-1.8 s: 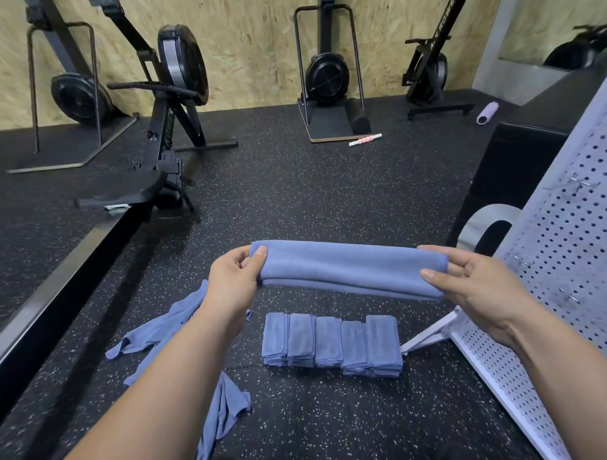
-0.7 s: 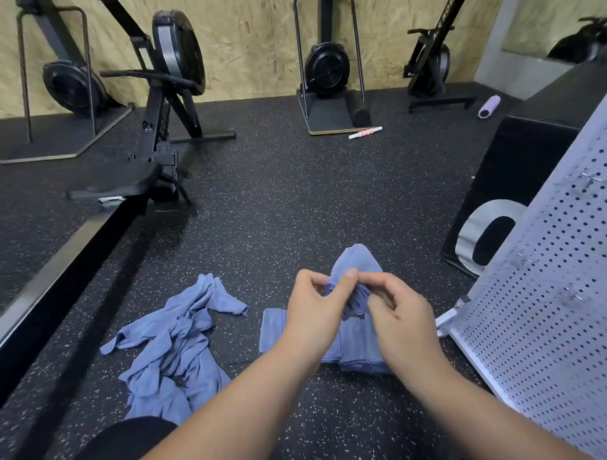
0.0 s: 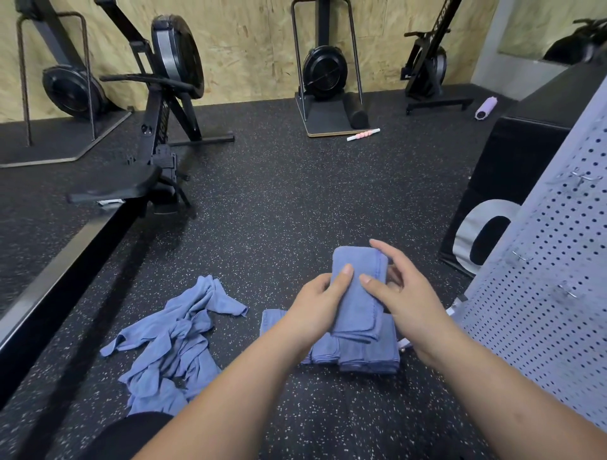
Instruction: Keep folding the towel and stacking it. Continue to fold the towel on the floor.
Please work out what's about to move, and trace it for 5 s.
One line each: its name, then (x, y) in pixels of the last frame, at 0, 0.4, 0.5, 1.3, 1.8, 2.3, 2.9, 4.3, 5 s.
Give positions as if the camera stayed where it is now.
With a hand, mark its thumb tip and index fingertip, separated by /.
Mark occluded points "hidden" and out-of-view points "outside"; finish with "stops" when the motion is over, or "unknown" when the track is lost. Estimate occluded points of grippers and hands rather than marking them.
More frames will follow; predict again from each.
blue microfiber towel: (358, 292) (363, 293) (374, 301) (351, 340) (352, 334) stops
blue microfiber towel: (155, 398) (155, 398) (155, 398) (155, 398) (155, 398) (155, 398) (155, 398) (152, 397) (207, 336)
left hand: (352, 265)/(354, 287) (354, 280)/(341, 277) (363, 304)/(344, 280) (339, 344)/(343, 320) (346, 341)/(343, 317) (350, 341)/(346, 316) (257, 387)/(247, 358) (138, 368)/(141, 363) (144, 264)/(144, 248)
right hand: (366, 278)/(372, 243) (372, 293)/(387, 255) (381, 297)/(398, 264) (363, 349)/(360, 323) (361, 348)/(359, 325) (360, 340)/(359, 318) (292, 362)/(288, 339) (211, 362)/(209, 341) (211, 300)/(213, 299)

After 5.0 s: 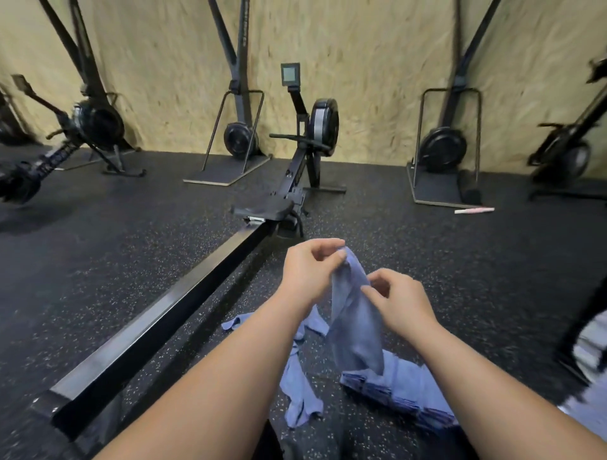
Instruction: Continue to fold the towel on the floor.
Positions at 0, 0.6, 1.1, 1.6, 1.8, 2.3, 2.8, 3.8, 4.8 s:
blue microfiber towel: (355, 313) (414, 336) (408, 359) (464, 375) (467, 372) (460, 367) (440, 362) (450, 368) (468, 379)
left hand: (341, 253)/(343, 244) (404, 291)/(403, 263) (435, 292)/(429, 286) (477, 306)/(478, 286) (471, 304)/(474, 296) (460, 312)/(462, 283) (427, 289)/(426, 293) (457, 305)/(455, 307) (467, 314)/(467, 314)
right hand: (363, 290)/(366, 289) (428, 257)/(426, 260) (426, 333)/(437, 323) (479, 300)/(472, 309) (480, 301)/(470, 304) (489, 318)/(490, 316) (495, 326)/(504, 328) (467, 316)/(470, 318) (473, 312)/(477, 317)

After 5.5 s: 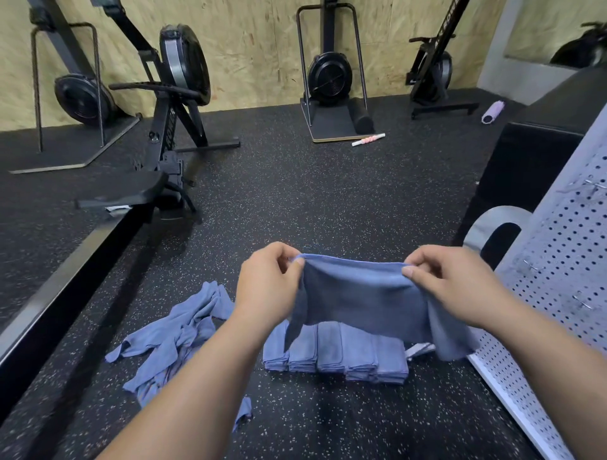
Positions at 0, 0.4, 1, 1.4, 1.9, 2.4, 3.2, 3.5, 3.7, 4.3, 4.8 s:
blue microfiber towel: (370, 299) (373, 345) (360, 294) (364, 312) (364, 320) (365, 340) (362, 339) (355, 323) (349, 302) (359, 300) (360, 292)
left hand: (299, 258)/(299, 261) (361, 290)/(360, 287) (303, 258)/(303, 262) (301, 253)/(302, 245) (332, 264)/(331, 246) (347, 270)/(350, 250) (342, 276)/(349, 268) (288, 256)/(295, 244) (275, 251)/(284, 246) (280, 262)/(286, 248) (267, 263)/(271, 258)
right hand: (404, 271)/(409, 277) (362, 283)/(362, 286) (399, 279)/(413, 276) (414, 250)/(401, 246) (388, 269)/(381, 271) (363, 283)/(372, 272) (372, 293)/(373, 286) (419, 283)/(429, 286) (422, 283)/(433, 287) (442, 251)/(444, 252) (427, 253)/(431, 254)

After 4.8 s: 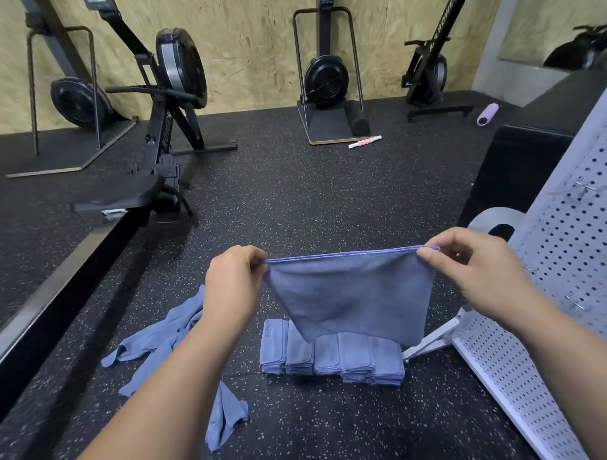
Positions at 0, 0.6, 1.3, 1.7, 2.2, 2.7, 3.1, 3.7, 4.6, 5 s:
blue microfiber towel: (355, 294) (366, 306) (351, 330) (357, 323) (368, 315) (343, 308) (359, 335) (346, 312) (342, 284) (360, 288)
left hand: (262, 266)/(266, 261) (291, 255)/(295, 259) (350, 277)/(350, 273) (345, 280)/(363, 284) (315, 275)/(314, 275) (310, 270)/(309, 263) (343, 297)/(343, 269) (330, 253)/(335, 247) (246, 234)/(251, 240) (290, 267)/(266, 248)
right hand: (420, 255)/(424, 256) (440, 229)/(435, 246) (360, 274)/(360, 274) (355, 287)/(360, 279) (390, 268)/(387, 264) (386, 286)/(389, 284) (364, 294)/(369, 293) (367, 337)/(374, 328) (413, 260)/(404, 271) (424, 257)/(426, 253)

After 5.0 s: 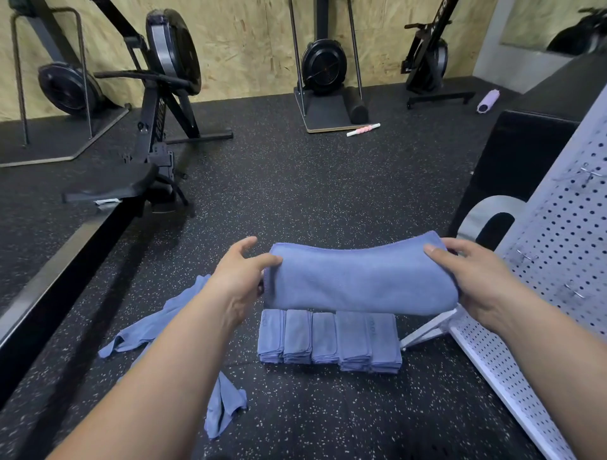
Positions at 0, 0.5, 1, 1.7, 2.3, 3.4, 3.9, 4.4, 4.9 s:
blue microfiber towel: (358, 278) (357, 271) (358, 258) (348, 258) (358, 286) (366, 295) (349, 343) (322, 329) (324, 324)
left hand: (287, 257)/(263, 237) (283, 250)/(276, 227) (280, 261)/(288, 240) (266, 236)/(270, 251) (312, 276)/(305, 272) (353, 282)/(341, 275) (340, 350)/(325, 323) (313, 342)/(320, 325) (313, 344)/(323, 325)
right hand: (424, 246)/(426, 242) (429, 247)/(425, 232) (427, 256)/(422, 235) (425, 253)/(413, 248) (398, 268)/(408, 261) (373, 279)/(373, 259) (356, 355)/(362, 328) (331, 339)/(328, 324) (333, 343)/(332, 322)

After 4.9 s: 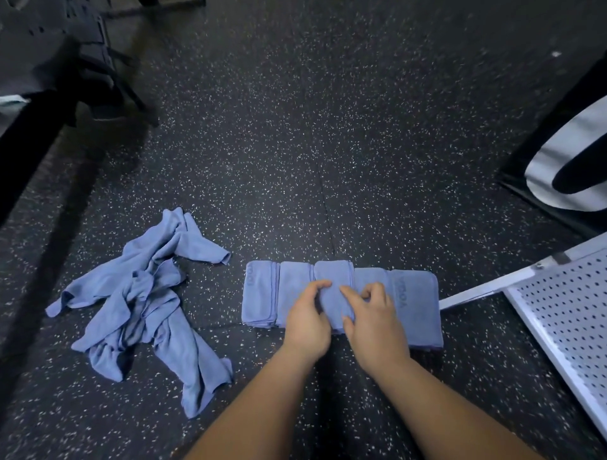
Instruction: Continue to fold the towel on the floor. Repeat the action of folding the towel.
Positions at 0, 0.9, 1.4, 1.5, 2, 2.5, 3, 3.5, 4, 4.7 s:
blue microfiber towel: (334, 292) (322, 304) (322, 304) (322, 304) (322, 304) (322, 304) (322, 304) (322, 304) hidden hidden
blue microfiber towel: (185, 351) (185, 351) (185, 351) (162, 356) (117, 398) outside hidden hidden hidden outside
left hand: (317, 318)/(331, 291) (255, 366)/(253, 335) (217, 410)/(204, 380) (215, 408)/(200, 386) (118, 346)/(124, 340) unknown
right hand: (345, 317)/(344, 287) (314, 322)/(313, 300) (249, 357)/(247, 332) (245, 358)/(242, 333) (214, 377)/(214, 327) outside unknown

